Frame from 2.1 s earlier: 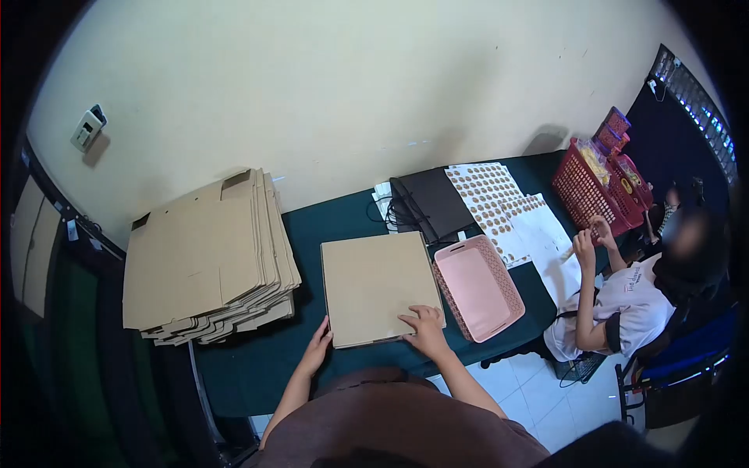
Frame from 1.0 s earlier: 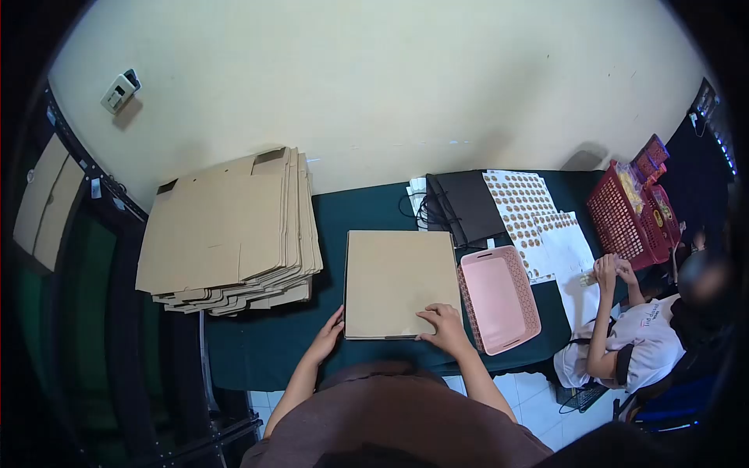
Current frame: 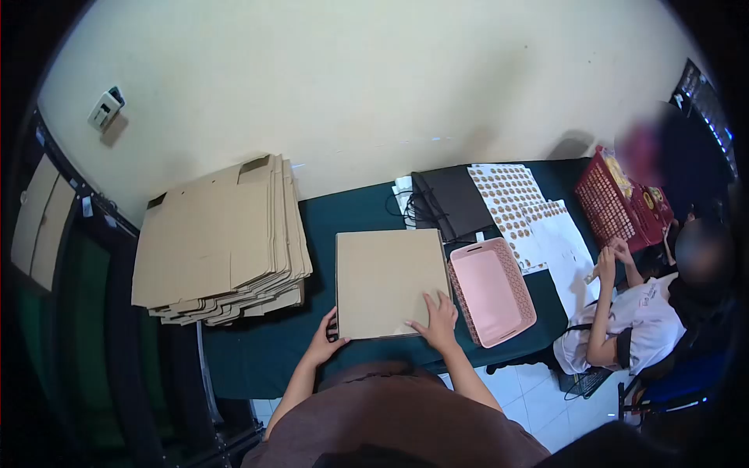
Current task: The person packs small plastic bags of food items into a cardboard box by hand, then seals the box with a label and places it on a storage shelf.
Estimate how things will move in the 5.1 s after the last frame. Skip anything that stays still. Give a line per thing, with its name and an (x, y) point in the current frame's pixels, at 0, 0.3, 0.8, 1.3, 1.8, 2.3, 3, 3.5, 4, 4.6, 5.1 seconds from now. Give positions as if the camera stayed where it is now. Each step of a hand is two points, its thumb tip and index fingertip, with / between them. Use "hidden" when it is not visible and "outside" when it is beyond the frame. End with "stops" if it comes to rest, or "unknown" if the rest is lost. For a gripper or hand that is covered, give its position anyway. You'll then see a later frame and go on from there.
closed brown cardboard box: (392, 283) (393, 284) (389, 304) stops
round sticker label: hidden hidden hidden hidden hidden hidden (515, 236) (528, 232) (526, 232) (482, 284) (462, 312)
left hand: (349, 340)/(335, 308) (349, 316)/(337, 303) (352, 355)/(331, 328) (388, 329)/(388, 311) (487, 269)/(487, 250) (524, 264)/(520, 255) (522, 263)/(517, 256) (526, 259)/(525, 251) (516, 234)/(515, 235) (473, 285)/(474, 282) (404, 369)/(417, 335)
right hand: (411, 324)/(428, 294) (441, 324)/(451, 314) (451, 339)/(459, 329) (447, 314)/(450, 301) (522, 254)/(523, 246) (517, 241)/(514, 237) (515, 241)/(514, 241) (525, 236)/(524, 236) (530, 238)/(535, 229) (485, 289)/(482, 288) (471, 315)/(474, 307)

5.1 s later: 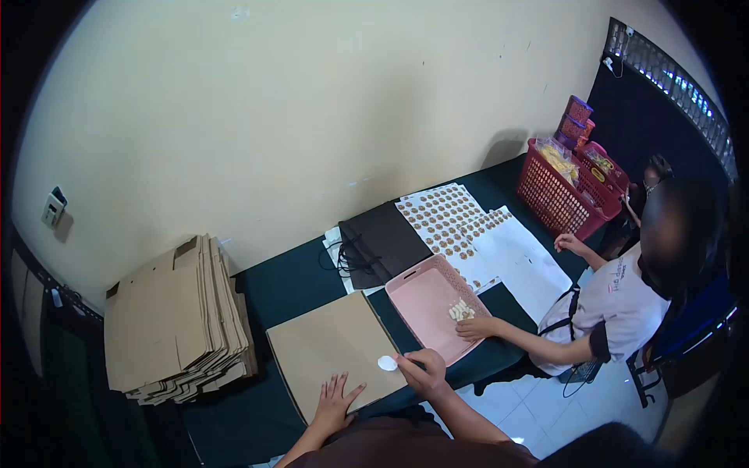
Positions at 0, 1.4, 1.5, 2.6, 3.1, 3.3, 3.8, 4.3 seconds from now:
round sticker label: (387, 364) (358, 392) (358, 393) (367, 381) (355, 392) stops
left hand: (362, 420)/(365, 387) (344, 387)/(346, 370) (345, 379)/(345, 366) (345, 383)/(345, 367) (344, 382)/(346, 367) (347, 380)/(349, 368) (343, 380)/(348, 370) (351, 386)/(346, 369)
right hand: (400, 364)/(397, 358) (359, 398)/(368, 392) (358, 398)/(364, 391) (371, 381)/(377, 374) (360, 392)/(372, 389) stops

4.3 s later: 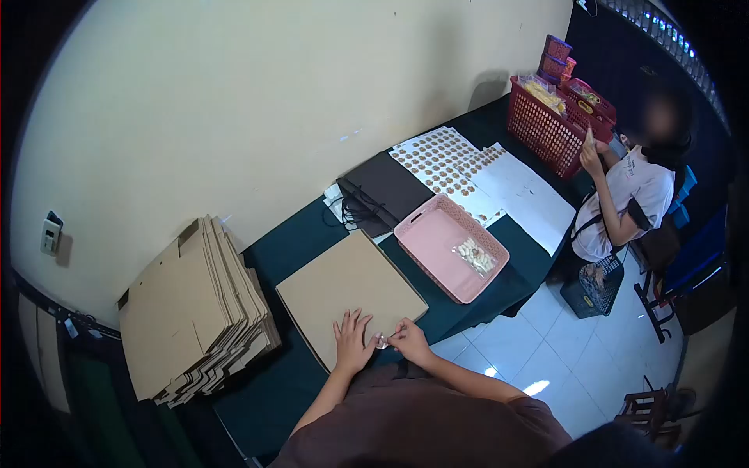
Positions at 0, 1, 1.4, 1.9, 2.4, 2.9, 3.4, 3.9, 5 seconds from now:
round sticker label: (382, 342) (387, 323) (380, 342) stops
right hand: (386, 339)/(398, 332) (391, 331)/(386, 333) (387, 345)/(386, 348) (385, 346)/(386, 349) (387, 348)/(387, 350) (394, 341)/(398, 341) (380, 340)/(387, 348) stops

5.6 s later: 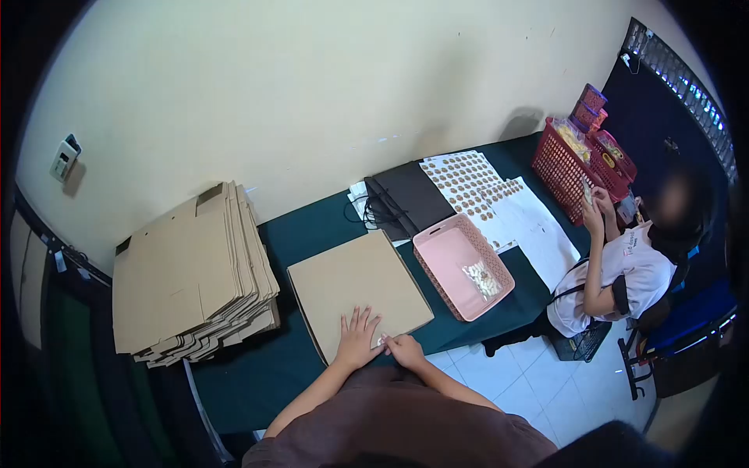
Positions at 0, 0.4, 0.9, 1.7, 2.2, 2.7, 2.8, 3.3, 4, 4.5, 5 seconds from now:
closed brown cardboard box: (359, 297) (360, 299) (360, 299) (376, 329) (407, 359) (363, 467) outside hidden hidden hidden hidden
round sticker label: (382, 340) (381, 342) (383, 343) (405, 371) (450, 376) (425, 463) outside outside outside hidden hidden
left hand: (384, 346)/(379, 317) (375, 345)/(369, 317) (347, 339)/(309, 317) (351, 380)/(334, 371) (413, 408)/(411, 400) outside outside unknown
right hand: (384, 337)/(389, 353) (422, 317)/(418, 331) (421, 316)/(427, 306) (441, 340)/(440, 320) (464, 336)/(457, 325) (443, 428)/(417, 408) (442, 464)/(407, 442) outside (133, 416)/(120, 350) unknown

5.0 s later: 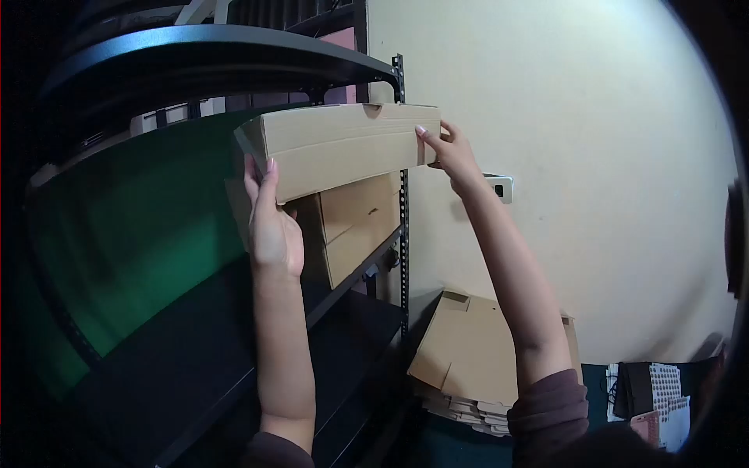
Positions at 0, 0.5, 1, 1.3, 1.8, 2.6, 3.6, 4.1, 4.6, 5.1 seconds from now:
closed brown cardboard box: (334, 146) (316, 149) (312, 135) (319, 146) (320, 135) (317, 130) (318, 144) (330, 138) stops
round sticker label: (374, 106) (375, 109) (367, 82) (383, 110) (380, 107) (373, 107) (372, 113) (371, 113) (371, 113) hidden
flat unfolded cardboard box: (474, 347) (474, 347) (474, 347) (474, 347) (474, 347) (474, 347) (474, 347) (474, 347) (504, 357) (521, 365)
left hand: (271, 163)/(254, 153) (295, 186)/(271, 163) (312, 187)/(266, 161) (321, 187)/(288, 160) (333, 173)/(306, 149) (320, 164)/(308, 145) (328, 182)/(311, 162) (419, 281)/(428, 267) (433, 378)/(428, 353) (461, 362)/(456, 342)
right hand: (418, 127)/(432, 124) (391, 130)/(405, 132) (393, 95)/(400, 94) (396, 135)/(403, 144) (374, 169)/(378, 163) (370, 171)/(367, 166) (368, 203)/(368, 170) (460, 267)/(459, 257) (553, 402)/(578, 394) (565, 404)/(594, 399)

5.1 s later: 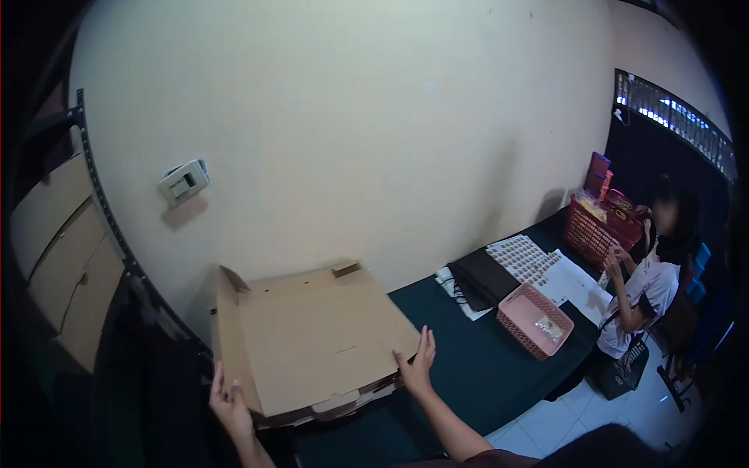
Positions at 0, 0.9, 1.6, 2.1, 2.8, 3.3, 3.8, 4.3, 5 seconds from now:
flat unfolded cardboard box: (316, 339) (516, 294) (469, 351) (480, 351) (467, 357) (464, 358) (463, 363) stops
left hand: (234, 382)/(217, 364) (472, 367)/(456, 347) (421, 427)/(406, 416) (446, 406)/(436, 395) (429, 420)/(440, 417) (445, 430)/(452, 431) (463, 422)/(449, 432) (479, 421)/(470, 418) (483, 422)/(472, 418)
right hand: (395, 352)/(427, 328) (564, 323)/(558, 318) (528, 350)/(529, 344) (517, 343)/(510, 338) (494, 350)/(486, 338) (495, 382)/(477, 372) (502, 394)/(477, 390) (504, 388)/(479, 388) (516, 383)/(496, 379)

